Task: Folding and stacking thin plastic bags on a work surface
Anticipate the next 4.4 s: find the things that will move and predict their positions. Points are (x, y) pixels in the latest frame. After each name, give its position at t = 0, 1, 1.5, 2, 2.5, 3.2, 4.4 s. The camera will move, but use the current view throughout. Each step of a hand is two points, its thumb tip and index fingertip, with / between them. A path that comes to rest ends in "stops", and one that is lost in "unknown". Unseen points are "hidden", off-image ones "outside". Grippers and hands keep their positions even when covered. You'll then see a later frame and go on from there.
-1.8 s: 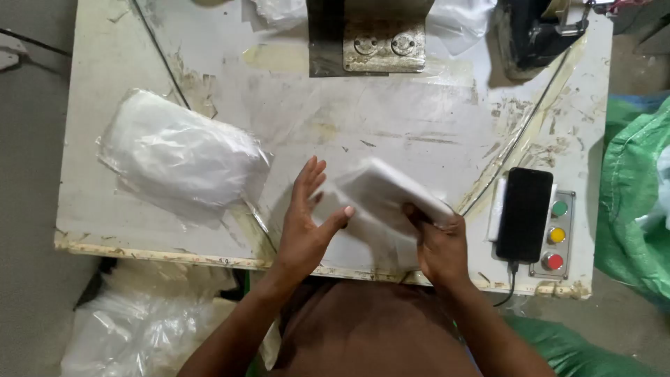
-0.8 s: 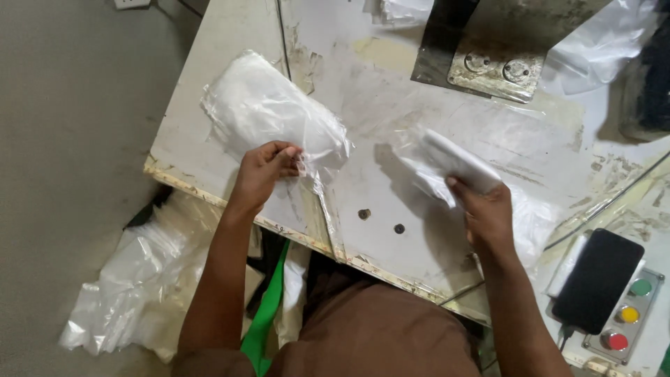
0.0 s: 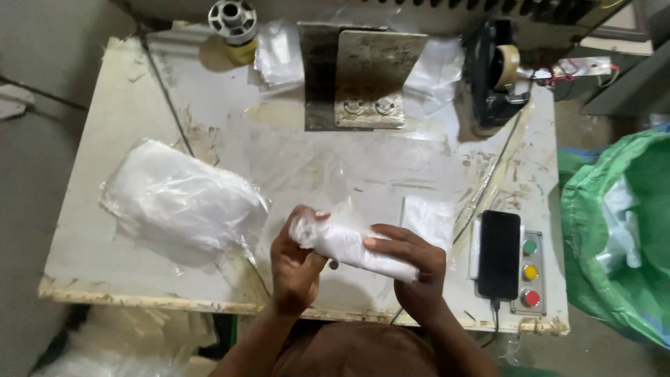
folded white plastic bag bundle: (354, 248) (345, 239) (343, 235) (343, 258) (359, 287) (357, 300) (356, 240)
clear plastic wrapper bag: (330, 199) (350, 239) (352, 232) (345, 248) (359, 282) (357, 300) (356, 240)
left hand: (330, 247)/(326, 221) (349, 253)/(334, 217) (348, 255)/(345, 218) (332, 252)/(323, 219) (356, 272)/(350, 261) (353, 270)/(347, 269) (349, 265)/(362, 247)
right hand: (377, 250)/(370, 244) (351, 240)/(349, 235) (333, 280)/(341, 233) (357, 251)/(364, 218) (371, 266)/(364, 252) (377, 269)/(363, 276) (531, 69)/(514, 79)

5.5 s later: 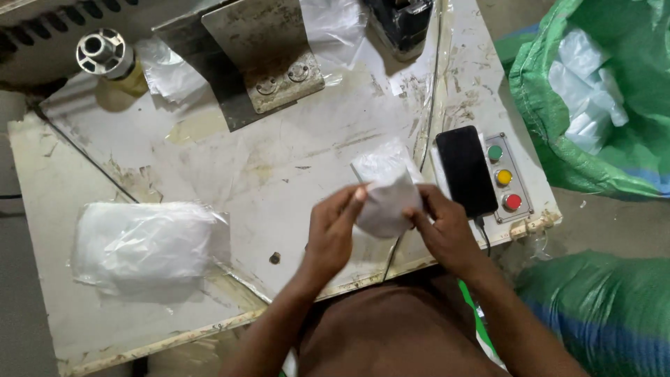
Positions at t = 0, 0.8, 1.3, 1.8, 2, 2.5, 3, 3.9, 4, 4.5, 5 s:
folded white plastic bag bundle: (387, 206) (412, 217) hidden hidden hidden hidden hidden hidden hidden hidden hidden
wrapped white bag packet: (381, 165) (407, 188) hidden hidden hidden hidden hidden hidden hidden hidden hidden
black tape dispenser: (400, 23) (400, 23) (400, 23) (397, 0) outside outside stops
stack of thin plastic bags: hidden hidden hidden hidden hidden (320, 19) outside (426, 63) (440, 96) (336, 243) (289, 267)
clear plastic wrapper bag: (387, 206) (412, 217) hidden hidden hidden hidden hidden hidden hidden hidden hidden
left hand: (363, 191)/(382, 185) (397, 202)/(394, 179) (454, 328)/(500, 316) unknown
right hand: (408, 205)/(408, 194) (435, 212)/(435, 214) (596, 98)/(631, 97) (385, 30)/outside (385, 26)/(421, 1) (355, 24)/(356, 45) outside/(315, 11) (433, 77)/(439, 71) (445, 118)/(447, 112) (426, 237)/(408, 218) (325, 229)/(328, 221)

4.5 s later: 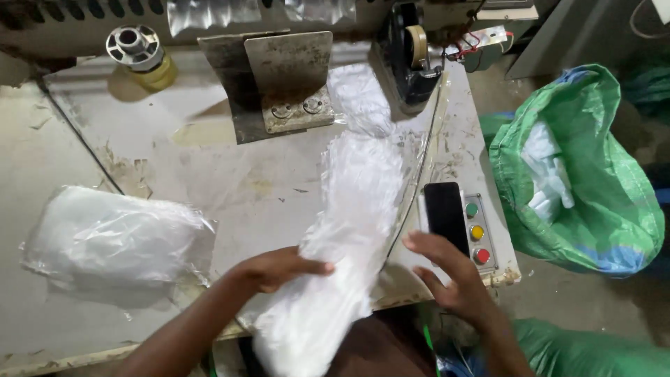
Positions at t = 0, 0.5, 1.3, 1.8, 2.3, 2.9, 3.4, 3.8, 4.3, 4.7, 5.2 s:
stack of thin plastic bags: (330, 267) (273, 284) (217, 221) (259, 244) (280, 233) (308, 234) (313, 237) (330, 301) (322, 313) (331, 334) (319, 243)
crinkled stack of plastic bags: hidden hidden (369, 214) (371, 200) (374, 198) stops
left hand: (333, 271)/(342, 259) (243, 298)/(239, 297) (186, 239)/(190, 234) (244, 246)/(248, 277) (270, 232)/(278, 221) (291, 232)/(279, 220) (262, 241)/(278, 226) (306, 289)/(303, 293) (296, 334)/(309, 313) (315, 346)/(306, 304) (293, 241)/(288, 219)
right hand: (417, 274)/(404, 254) (316, 253)/(321, 245) (366, 192)/(381, 193) (378, 126)/(376, 119) (393, 216)/(396, 199) (321, 225)/(328, 226) (340, 220)/(336, 210) (349, 305)/(342, 281) (356, 302)/(341, 261) (344, 313)/(321, 318) (339, 252)/(348, 259)

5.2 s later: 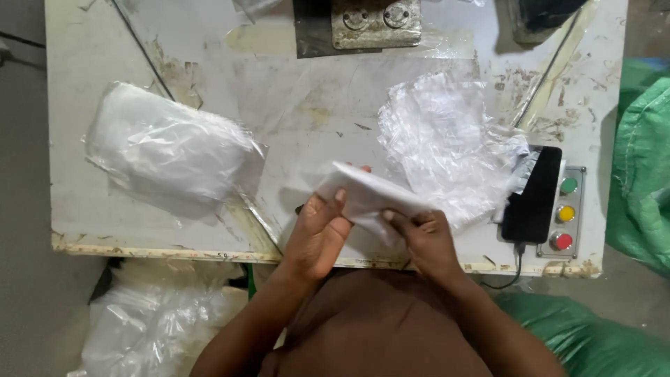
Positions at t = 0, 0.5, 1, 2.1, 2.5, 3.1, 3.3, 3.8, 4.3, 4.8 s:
stack of thin plastic bags: (375, 199) (394, 192) (321, 235) (333, 185) (347, 206) (343, 202) (348, 198) (363, 234) (369, 255) (372, 255)
clear plastic wrapper bag: hidden (176, 146) (245, 193) (330, 187) (347, 206) (340, 201) (346, 198) (362, 235) (371, 256) (373, 258)
left hand: (348, 196)/(344, 166) (245, 174)/(229, 165) (281, 209)/(290, 207) (385, 247)/(404, 228) (348, 216)/(331, 176) (347, 217)/(329, 178) (333, 210)/(323, 177) (357, 220)/(350, 202) (363, 232)/(360, 212) (366, 229)/(360, 227)
right hand: (394, 212)/(402, 221) (393, 205)/(396, 188) (331, 242)/(321, 219) (373, 215)/(375, 213) (362, 191)/(367, 210) (341, 235)/(337, 186) (359, 199)/(364, 157) (370, 212)/(366, 196) (373, 230)/(371, 226) (376, 229)/(377, 227)

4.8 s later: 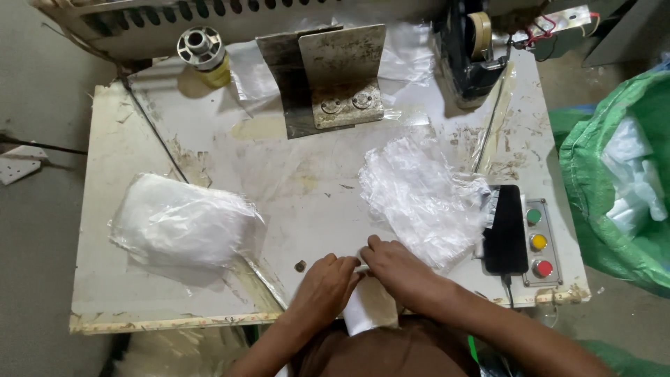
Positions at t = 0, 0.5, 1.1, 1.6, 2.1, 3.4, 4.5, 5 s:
stack of thin plastic bags: (368, 298) (320, 229) (342, 239) (363, 237) (409, 199) stops
crinkled stack of plastic bags: (424, 201) (424, 201) (424, 201) (424, 201) (412, 198) (377, 357) (348, 288) (340, 262)
left hand: (358, 272)/(352, 270) (314, 254)/(325, 237) (340, 264)/(350, 253) (377, 264)/(387, 253) (374, 247)/(367, 218) (351, 335)/(357, 329) (329, 271)/(317, 262) (309, 262)/(287, 231)
right hand: (368, 271)/(368, 269) (510, 49)/(523, 43) (499, 76)/(488, 89) (395, 274)/(397, 267) (433, 187)/(452, 159) (390, 348)/(371, 339) (356, 283)/(354, 271) (337, 281)/(341, 258)

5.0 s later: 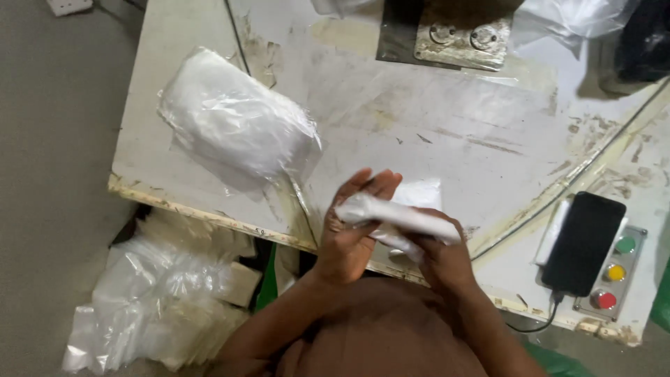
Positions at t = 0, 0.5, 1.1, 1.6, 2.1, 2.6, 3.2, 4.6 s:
crinkled stack of plastic bags: (398, 220) (429, 187) (450, 201) (402, 191) (414, 196) (403, 185) (405, 189) (434, 229)
clear plastic wrapper bag: hidden (242, 120) (404, 196) (365, 169) (415, 200) (411, 187) (403, 190) (425, 227)
left hand: (376, 213)/(362, 170) (283, 163)/(282, 162) (370, 215)/(383, 202) (415, 204)/(421, 198) (442, 253)/(442, 220) (414, 206)/(396, 159) (388, 201)/(388, 164) (418, 211)/(426, 215)
right hand: (391, 240)/(400, 216) (421, 205)/(427, 180) (440, 229)/(446, 212) (414, 224)/(417, 213) (439, 208)/(442, 220) (450, 183)/(453, 157) (406, 202)/(426, 158) (443, 212)/(448, 195)

